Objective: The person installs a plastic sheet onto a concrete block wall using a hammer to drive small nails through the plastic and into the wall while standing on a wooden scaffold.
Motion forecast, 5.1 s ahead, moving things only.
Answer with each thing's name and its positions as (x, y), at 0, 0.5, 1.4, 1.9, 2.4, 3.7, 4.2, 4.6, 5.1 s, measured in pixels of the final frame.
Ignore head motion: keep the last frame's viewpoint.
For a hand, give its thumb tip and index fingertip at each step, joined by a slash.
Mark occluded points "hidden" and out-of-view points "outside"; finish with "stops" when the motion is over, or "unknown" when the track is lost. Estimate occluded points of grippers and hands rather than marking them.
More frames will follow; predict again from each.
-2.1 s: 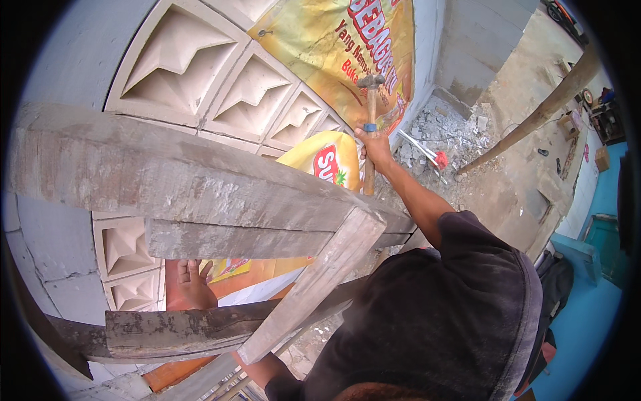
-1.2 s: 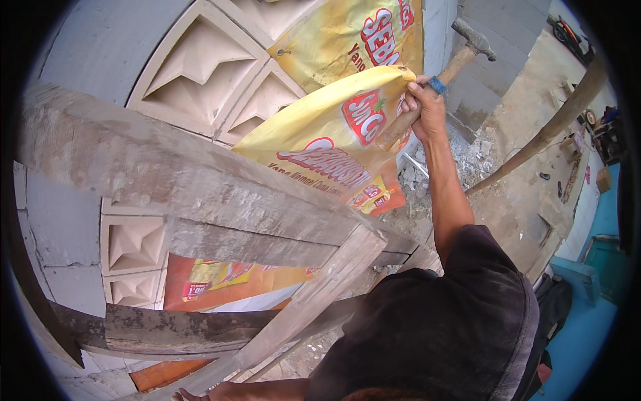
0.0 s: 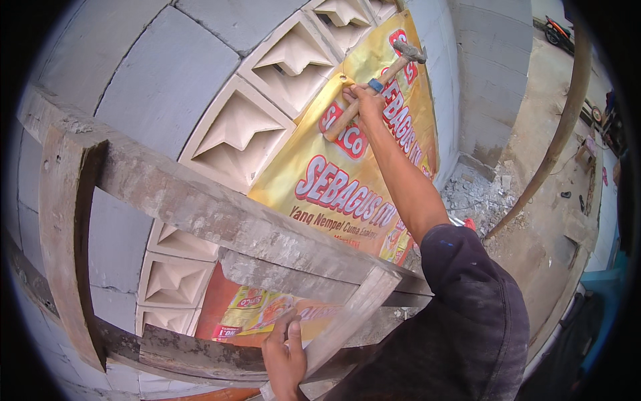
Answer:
wooden-handled hammer with blue band: (380, 83) (376, 81) (391, 76) (399, 79) (419, 150) (305, 133) stops
yellow SunCo plastic banner: (335, 190) (334, 194) (338, 193) (337, 196) (338, 189) (340, 187) (337, 180) (338, 176) (335, 174)
yellow SunCo plastic banner: (401, 115) (401, 115) (401, 115) (401, 115) (401, 115) (401, 115) (401, 115) (395, 86) (389, 89)
left hand: (296, 322)/(295, 314) (293, 227)/(288, 211) (307, 119)/(301, 117) (312, 114)/(308, 114) (310, 112)/(308, 109) (311, 112)/(302, 116) stops
right hand: (353, 87)/(354, 86) (348, 86)/(350, 85) (363, 80)/(365, 81) (373, 80)/(373, 77) (391, 158)/(394, 159) (426, 44)/(427, 50) (418, 24)/(419, 22) (407, 15)/(410, 14) (401, 11)/(401, 11)

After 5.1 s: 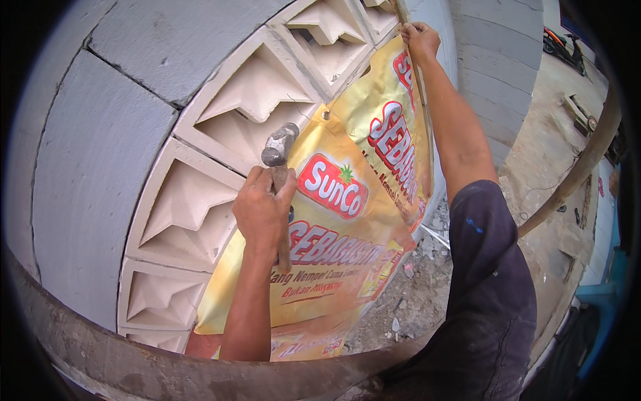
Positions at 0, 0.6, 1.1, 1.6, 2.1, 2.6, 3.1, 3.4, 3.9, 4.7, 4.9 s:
yellow SunCo plastic banner: (391, 140) (391, 140) (388, 142) (389, 144) (390, 141) (389, 143) (390, 144) (394, 147) (393, 144) (399, 158) (399, 158)
right hand: (403, 24)/(403, 24) (396, 31)/(397, 31) (404, 31)/(404, 28) (408, 28)/(405, 26) (404, 32)/(405, 30) (405, 31)/(409, 31) (404, 30)/(408, 28) (411, 28)/(414, 26) (429, 42)/(436, 35) (436, 190)/(432, 183) (397, 213)/(397, 200)

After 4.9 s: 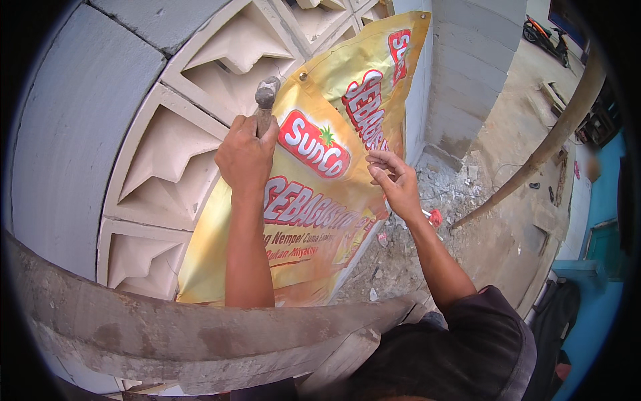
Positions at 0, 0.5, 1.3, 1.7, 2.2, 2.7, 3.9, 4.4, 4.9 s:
wooden-handled hammer with blue band: (262, 136) (266, 125) (427, 310) (426, 318) (369, 255) (381, 265) (439, 219) (467, 152) (381, 54)
yellow SunCo plastic banner: (298, 213) (299, 211) (313, 216) (314, 223) (296, 201) (300, 212) (299, 227) (326, 210) (312, 207)
yellow SunCo plastic banner: (369, 108) (369, 108) (369, 108) (369, 108) (369, 108) (369, 108) (369, 108) (374, 140) (355, 118)
left hand: (271, 121)/(258, 128) (270, 122)/(259, 121) (261, 113)/(236, 116) (260, 109)/(237, 107) (286, 115)/(271, 118) (276, 121)/(266, 126) (263, 135)/(265, 118) (264, 123)/(258, 128) (260, 131)/(255, 136)
right hand: (374, 165)/(373, 153) (253, 110)/(272, 106) (400, 316)/(414, 297) (376, 333)/(407, 299) (355, 273)/(348, 255) (357, 279)/(358, 273) (414, 215)/(409, 208) (471, 111)/(468, 115) (380, 10)/(387, 19)

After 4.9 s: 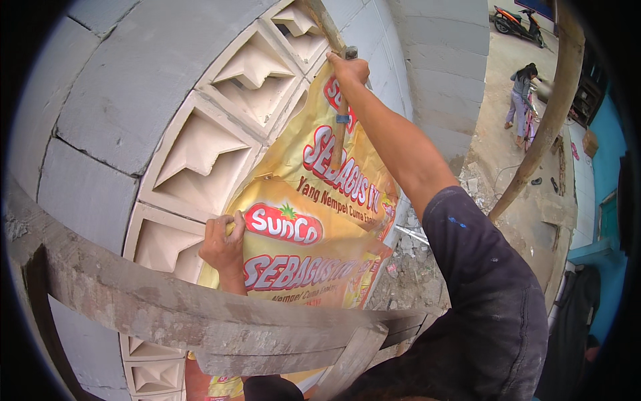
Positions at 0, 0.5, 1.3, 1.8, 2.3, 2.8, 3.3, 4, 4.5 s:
wooden-handled hammer with blue band: (344, 105) (332, 100) (338, 102) (349, 91) (350, 94) (352, 86) (350, 89) (347, 88) (356, 86)
left hand: (235, 213)/(231, 220) (237, 213)/(228, 219) (273, 148)/(278, 131) unknown
right hand: (333, 59)/(343, 67) (327, 55)/(331, 59) (331, 52)/(328, 56) (333, 48)/(331, 52) (336, 50)/(334, 53) (333, 49)/(334, 53) (331, 46)/(334, 51) (331, 49)/(332, 52) (337, 49)/(335, 50)

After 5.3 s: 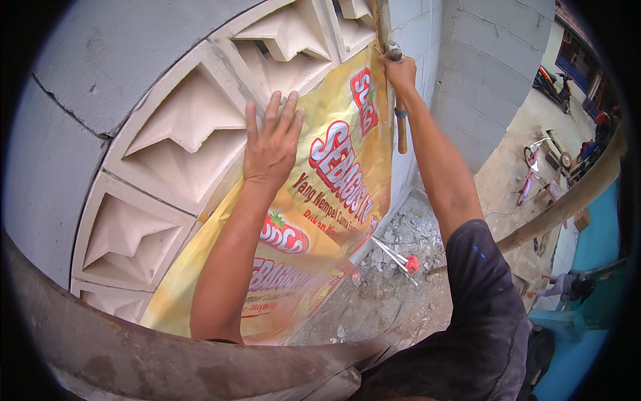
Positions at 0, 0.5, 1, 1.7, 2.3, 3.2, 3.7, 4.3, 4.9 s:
wooden-handled hammer with blue band: (400, 102) (389, 87) (388, 87) (379, 95) (388, 91) (384, 95) (384, 78) (389, 88) (385, 96)
right hand: (378, 53)/(381, 60) (379, 54)/(382, 54) (378, 53)/(381, 49) (371, 47)/(374, 52) (376, 47)/(382, 48) (372, 51)/(371, 54) (377, 51)/(380, 47) stops

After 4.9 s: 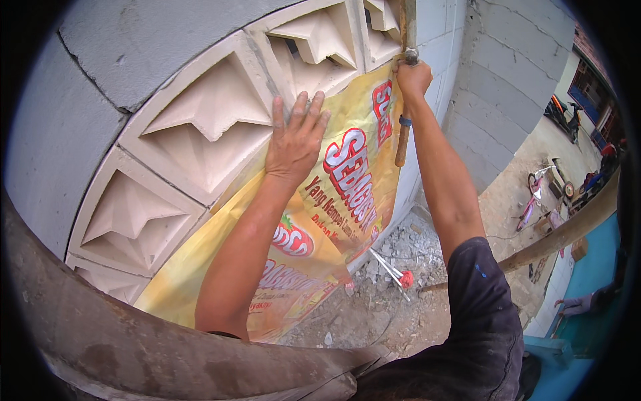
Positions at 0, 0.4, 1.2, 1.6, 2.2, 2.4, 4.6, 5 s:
yellow SunCo plastic banner: (349, 172) (347, 172) (349, 171) (349, 172) (357, 176) (355, 175) (366, 192) (368, 185)
left hand: (312, 133)/(326, 113) (313, 132)/(326, 112) (310, 132)/(326, 112) (302, 132)/(317, 114) (316, 143)/(328, 98) (311, 137)/(325, 96) stops

